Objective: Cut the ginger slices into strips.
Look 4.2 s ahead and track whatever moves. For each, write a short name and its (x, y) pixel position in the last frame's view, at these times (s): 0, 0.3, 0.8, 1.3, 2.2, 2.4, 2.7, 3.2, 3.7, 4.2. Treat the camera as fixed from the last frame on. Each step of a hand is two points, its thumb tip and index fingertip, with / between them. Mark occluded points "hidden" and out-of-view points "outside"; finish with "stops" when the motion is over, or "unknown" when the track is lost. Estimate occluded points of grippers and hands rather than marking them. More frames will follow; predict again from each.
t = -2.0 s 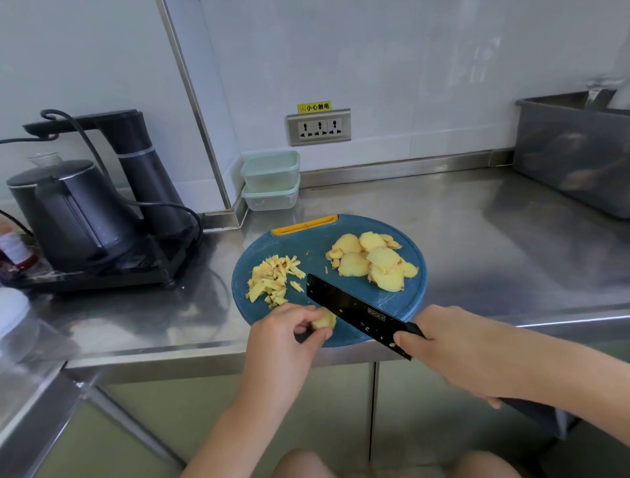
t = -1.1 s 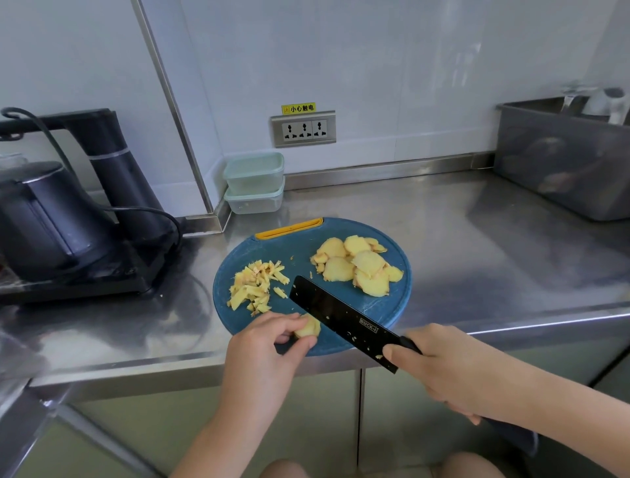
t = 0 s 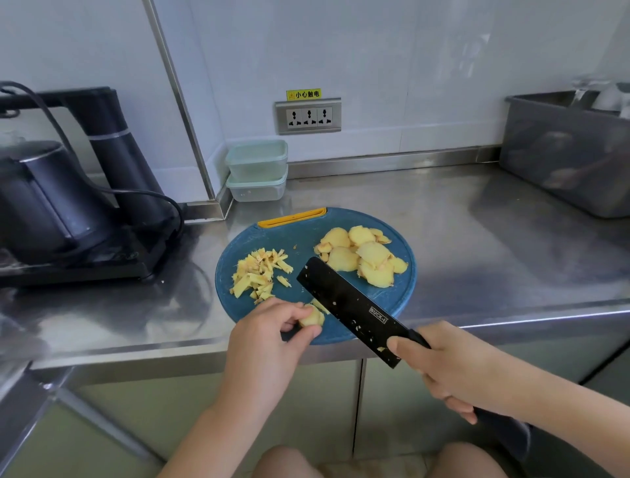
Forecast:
left hand: (319, 330)/(315, 308) (320, 326)/(317, 310) (320, 328)/(317, 311) (320, 330)/(319, 313) (321, 326)/(319, 314) (319, 329)/(317, 317) (319, 333)/(313, 324) stops
right hand: (385, 345)/(409, 370) (390, 344)/(408, 367) (391, 339)/(416, 363) (382, 341)/(411, 362) (389, 346)/(416, 365) (388, 335)/(413, 350) (377, 341)/(411, 360) (389, 351)/(411, 370) (388, 342)/(418, 363) (378, 346)/(419, 359)

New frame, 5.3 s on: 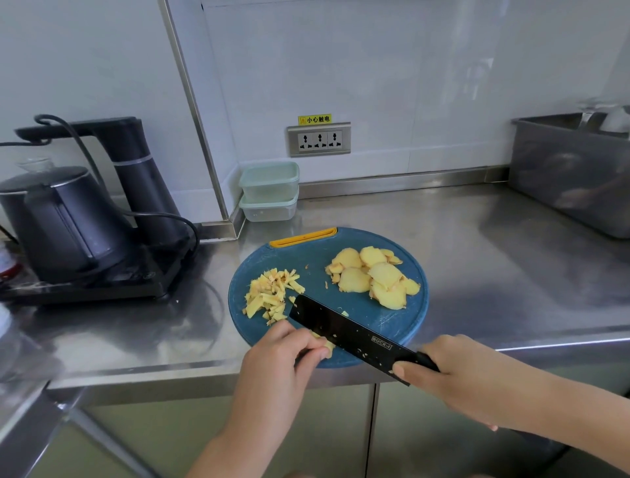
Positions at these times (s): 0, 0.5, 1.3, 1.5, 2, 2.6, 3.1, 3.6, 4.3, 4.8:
left hand: (327, 353)/(328, 353) (326, 356)/(328, 353) (325, 355)/(325, 354) (325, 357)/(325, 357) (326, 362)/(328, 362) (326, 355)/(329, 358) (330, 361)/(329, 354) (322, 360)/(328, 349) (318, 358)/(324, 348) (311, 362)/(322, 352)
right hand: (392, 365)/(424, 388) (384, 358)/(416, 374) (386, 368)/(417, 391) (387, 368)/(416, 393) (379, 370)/(421, 398) (380, 367)/(409, 381) (398, 363)/(429, 381) (391, 363)/(430, 385) (398, 360)/(440, 378) (394, 366)/(435, 388)

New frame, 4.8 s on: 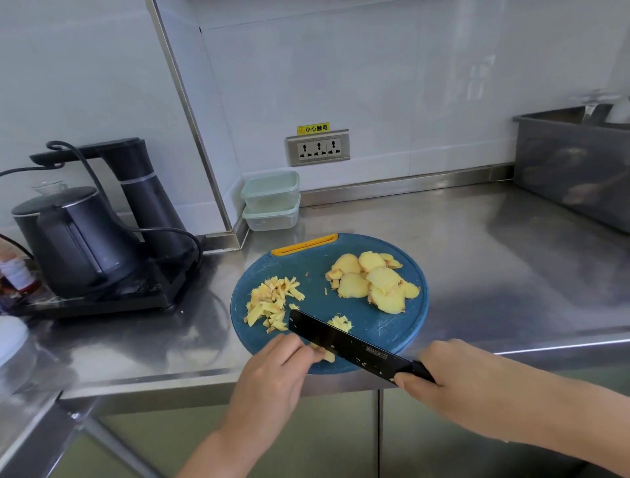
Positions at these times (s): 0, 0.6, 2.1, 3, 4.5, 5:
black kitchen knife: (356, 350) (355, 347) (361, 348) (361, 348) (346, 348) (371, 357)
left hand: (309, 369)/(319, 359) (313, 360)/(321, 358) (315, 358)/(318, 355) (315, 352)/(320, 350) (318, 358)/(320, 358) (318, 353)/(314, 366)
right hand: (389, 371)/(429, 394) (390, 366)/(415, 379) (397, 369)/(437, 385) (393, 373)/(438, 393) (377, 361)/(404, 375) (417, 374)/(453, 391)

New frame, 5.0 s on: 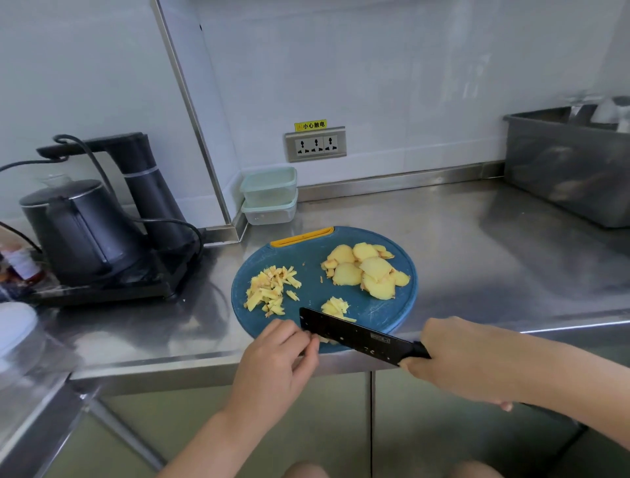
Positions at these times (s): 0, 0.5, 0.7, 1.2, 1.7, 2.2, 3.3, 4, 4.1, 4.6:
black kitchen knife: (362, 338) (340, 329) (343, 330) (357, 327) (358, 325) (352, 322) (351, 324) (353, 314) (352, 320) (349, 301)
small stack of ginger: (324, 339) (319, 337) (319, 337) (324, 336) (324, 336) (325, 333) (327, 335) (330, 325) (324, 329) (335, 319)
left hand: (313, 336)/(310, 348) (316, 349)/(320, 339) (311, 351)/(315, 335) (316, 365)/(321, 334) (314, 362)/(321, 335) (318, 367)/(323, 331) (321, 380)/(320, 338) (361, 403)/(319, 334) (357, 403)/(319, 337) (346, 383)/(318, 329)
right hand: (404, 353)/(436, 367) (379, 347)/(411, 358) (380, 342)/(410, 353) (395, 351)/(413, 354) (395, 345)/(420, 351) (383, 336)/(412, 344) (378, 332)/(400, 340) (380, 325)/(416, 336) (380, 328)/(404, 336) (378, 309)/(422, 317)

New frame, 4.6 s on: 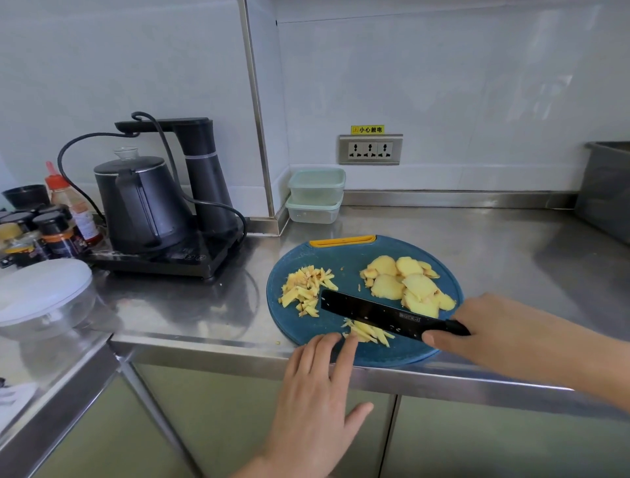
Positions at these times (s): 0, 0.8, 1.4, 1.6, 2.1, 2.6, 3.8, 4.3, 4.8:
black kitchen knife: (390, 317) (385, 338) (381, 338) (381, 339) (369, 333) (394, 324) (401, 305) (404, 299) (408, 300)
small stack of ginger: (367, 332) (353, 341) (353, 343) (354, 344) (354, 344) (360, 330) (360, 330) (374, 334) (312, 309)
left hand: (375, 403)/(351, 340) (346, 383)/(349, 342) (345, 387)/(351, 344) (347, 388)/(351, 344) (350, 394)/(351, 345) (350, 390)/(348, 345) (347, 356)/(360, 345) (394, 337)/(400, 314) (336, 308)/(342, 304)
right hand: (421, 332)/(472, 351) (414, 350)/(444, 366) (409, 350)/(438, 366) (407, 353)/(429, 365) (398, 354)/(441, 376) (422, 355)/(453, 371) (448, 342)/(474, 340) (450, 344)/(475, 335) (437, 311)/(452, 310)

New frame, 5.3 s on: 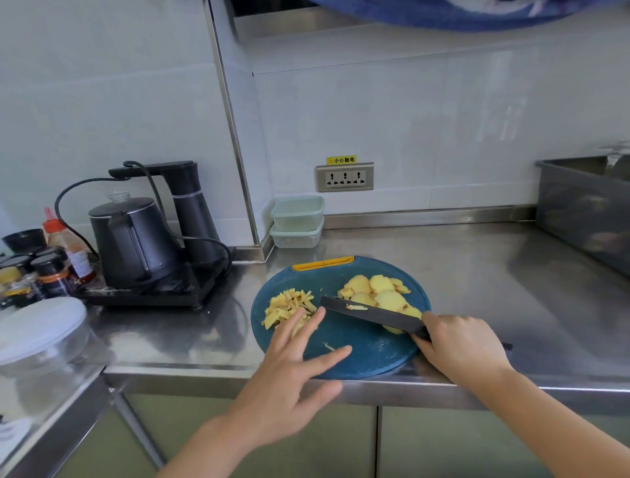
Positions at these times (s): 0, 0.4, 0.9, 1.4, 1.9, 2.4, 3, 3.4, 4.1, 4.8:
black kitchen knife: (380, 316) (382, 316) (390, 311) (384, 314) (407, 278) (423, 278) (419, 281) stops
broad ginger slices: (391, 301) (391, 301) (391, 301) (391, 301) (391, 301) (391, 301) (394, 305) (388, 300) (389, 315) (370, 316)
left hand: (340, 375)/(353, 347) (300, 333)/(308, 318) (311, 363)/(321, 344) (352, 337)/(371, 284) (312, 317)/(312, 289) (361, 299)/(363, 275) (405, 306)/(406, 296) (383, 301)/(386, 286) (390, 317)/(379, 291) (371, 308)/(366, 294)
right hand: (406, 322)/(421, 323) (407, 323)/(421, 322) (407, 317)/(425, 321) (411, 309)/(410, 302) (446, 289)/(463, 288) (451, 288)/(462, 294) (447, 287)/(455, 292) stops

